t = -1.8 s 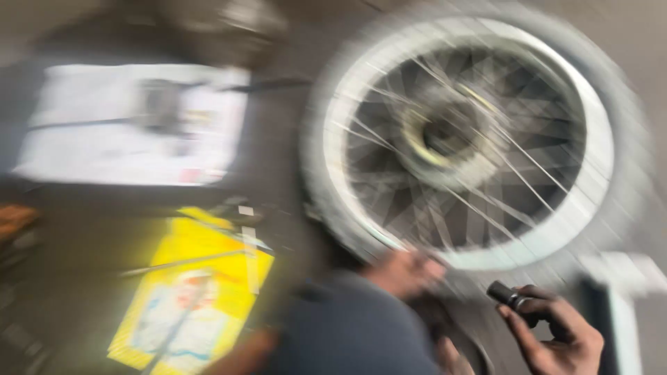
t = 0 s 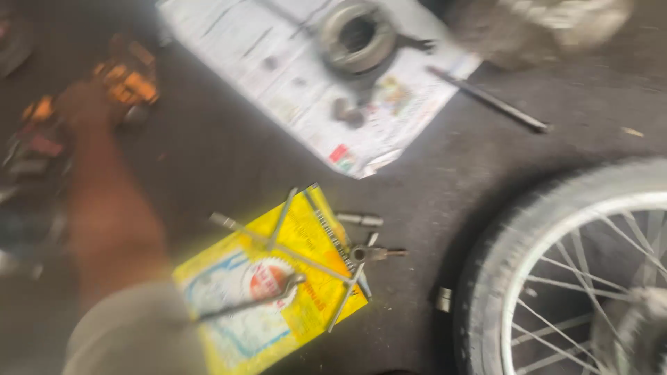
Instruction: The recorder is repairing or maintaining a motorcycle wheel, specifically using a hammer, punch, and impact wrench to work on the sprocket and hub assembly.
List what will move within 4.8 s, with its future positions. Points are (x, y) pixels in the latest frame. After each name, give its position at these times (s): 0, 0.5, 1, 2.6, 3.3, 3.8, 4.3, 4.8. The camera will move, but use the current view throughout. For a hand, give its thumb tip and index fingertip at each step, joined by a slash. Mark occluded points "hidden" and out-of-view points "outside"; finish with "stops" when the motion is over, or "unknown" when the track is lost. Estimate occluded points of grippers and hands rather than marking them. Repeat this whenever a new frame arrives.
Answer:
orange and black cordless impact wrench: (99, 96) (121, 96) hidden outside outside outside outside outside
left hand: (129, 111)/(95, 101) (154, 100)/(130, 96) (380, 211)/(382, 189) outside outside outside outside outside

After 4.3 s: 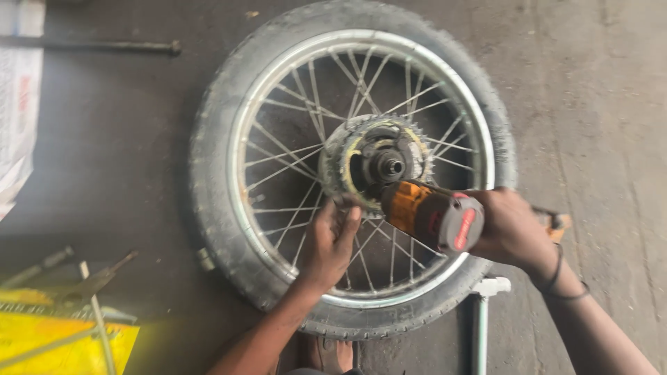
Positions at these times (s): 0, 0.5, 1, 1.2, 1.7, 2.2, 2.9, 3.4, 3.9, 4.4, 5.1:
orange and black cordless impact wrench: (438, 217) (432, 213) (440, 203) (435, 208) (449, 189) (445, 195) (435, 209) (451, 224) (485, 217) (518, 207) (516, 214)
black impact socket: hidden hidden hidden hidden (380, 183) hidden hidden hidden hidden hidden (419, 176)
left hand: (362, 213)/(363, 206) (377, 199)/(377, 179) (379, 197)/(374, 180) (378, 199)/(373, 179) (379, 192)/(374, 176) (410, 208)/(400, 159) (454, 233)/(451, 166) (476, 218)/(458, 200) (482, 209)/(463, 185) (484, 208)/(477, 183) (478, 214)/(468, 182)
right hand: (446, 240)/(447, 203) (437, 244)/(455, 227) (432, 237)/(444, 203) (438, 236)/(457, 226) (428, 232)/(442, 219) (439, 227)/(441, 211) (430, 238)/(439, 219) (432, 245)/(428, 235) (480, 231)/(477, 214) (576, 198)/(559, 187) (581, 209)/(563, 192)

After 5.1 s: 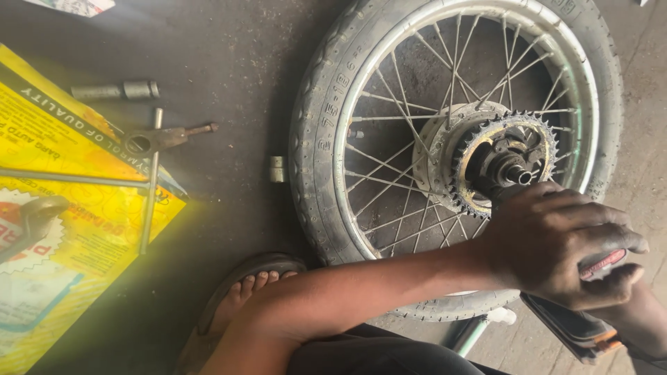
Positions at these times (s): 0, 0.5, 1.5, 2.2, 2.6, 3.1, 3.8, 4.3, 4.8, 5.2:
orange and black cordless impact wrench: (584, 279) (562, 249) (603, 272) (621, 289) (596, 304) (599, 302) (587, 308) (588, 306) (593, 274) (606, 304)
black impact socket: (500, 195) (495, 193) (521, 207) (526, 199) (524, 206) (531, 207) (522, 206) (528, 204) (526, 211) (567, 230)
left hand: (632, 284)/(628, 245) (487, 185)/(490, 205) (531, 215)/(538, 232) outside/(666, 232) (662, 302)/(664, 233) outside (657, 313)/(656, 239) (666, 322)/outside (549, 204)/(553, 233) (595, 235)/(585, 258)
right hand: (616, 297)/(608, 273) (531, 271)/(531, 238) (567, 290)/(567, 257) (629, 243)/(646, 227) (632, 267)/(645, 261) (611, 281)/(605, 251) (593, 291)/(578, 271) (590, 291)/(587, 266) (563, 286)/(579, 244) (579, 328)/(587, 301)

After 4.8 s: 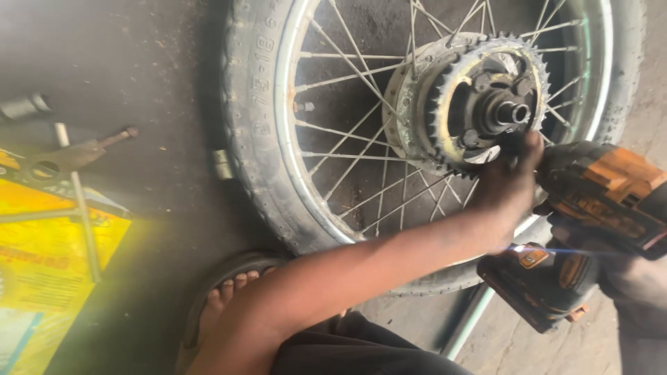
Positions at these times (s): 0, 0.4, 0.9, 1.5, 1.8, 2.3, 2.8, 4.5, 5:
orange and black cordless impact wrench: (594, 214) (619, 237) (624, 267) (621, 268) (610, 294) (550, 291) (641, 191) hidden hidden
black impact socket: (514, 149) (561, 164) (542, 140) (574, 121) (535, 185) (518, 190) (540, 116) hidden hidden
left hand: (538, 137)/(548, 169) (593, 167)/(586, 193) (521, 137)/(532, 117) (569, 141)/(557, 135) (542, 158)/(556, 186) (544, 182)/(528, 219) (566, 116)/(580, 134) (492, 54)/(462, 26) (580, 94)/outside
right hand: (559, 233)/(576, 180) (589, 269)/(597, 237) (612, 283)/(618, 253) (573, 290)/(589, 257) (564, 314)/(584, 261) (554, 298)/(591, 250) (598, 219)/(616, 162) unknown

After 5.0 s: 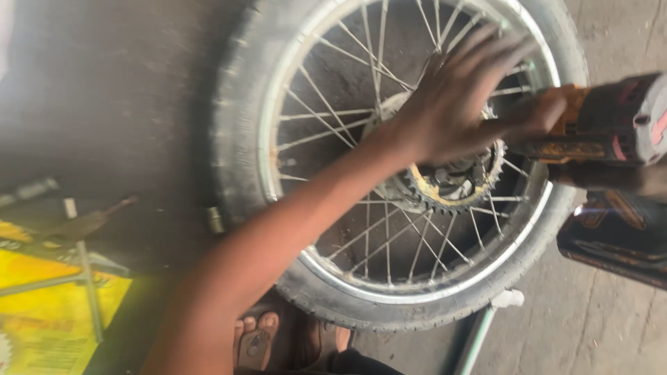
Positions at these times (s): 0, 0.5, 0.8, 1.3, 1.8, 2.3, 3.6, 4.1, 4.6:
orange and black cordless impact wrench: hidden (603, 163) (616, 159) (622, 147) (617, 139) (640, 133) (535, 94) (540, 102) (522, 103)
left hand: (543, 131)/(533, 36) outside outside/(632, 121) outside/(649, 60) (625, 87)/(634, 71) (574, 47)/(554, 70) (501, 52)/(536, 56) (522, 75)/(530, 43) (492, 48)/(508, 63)

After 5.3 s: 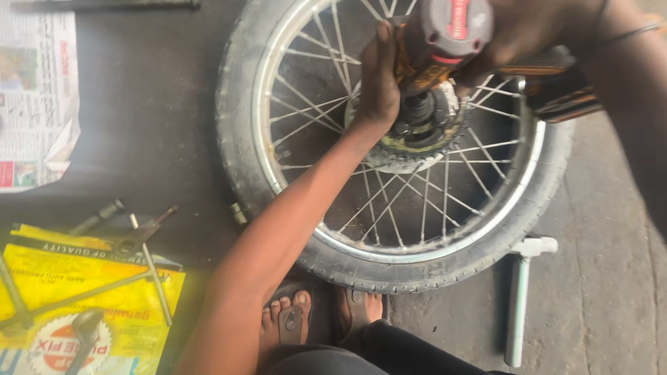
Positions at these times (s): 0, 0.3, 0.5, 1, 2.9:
orange and black cordless impact wrench: (453, 42) (432, 26) (226, 36) (99, 96) (117, 104)
left hand: (378, 32)/(417, 39) (362, 41)/(372, 29) (245, 96)/outside (133, 115)/(19, 42) (190, 184)/(191, 182)
right hand: (455, 100)/(447, 50) (514, 94)/(490, 37) (315, 66)/outside (213, 210)/(218, 193) unknown

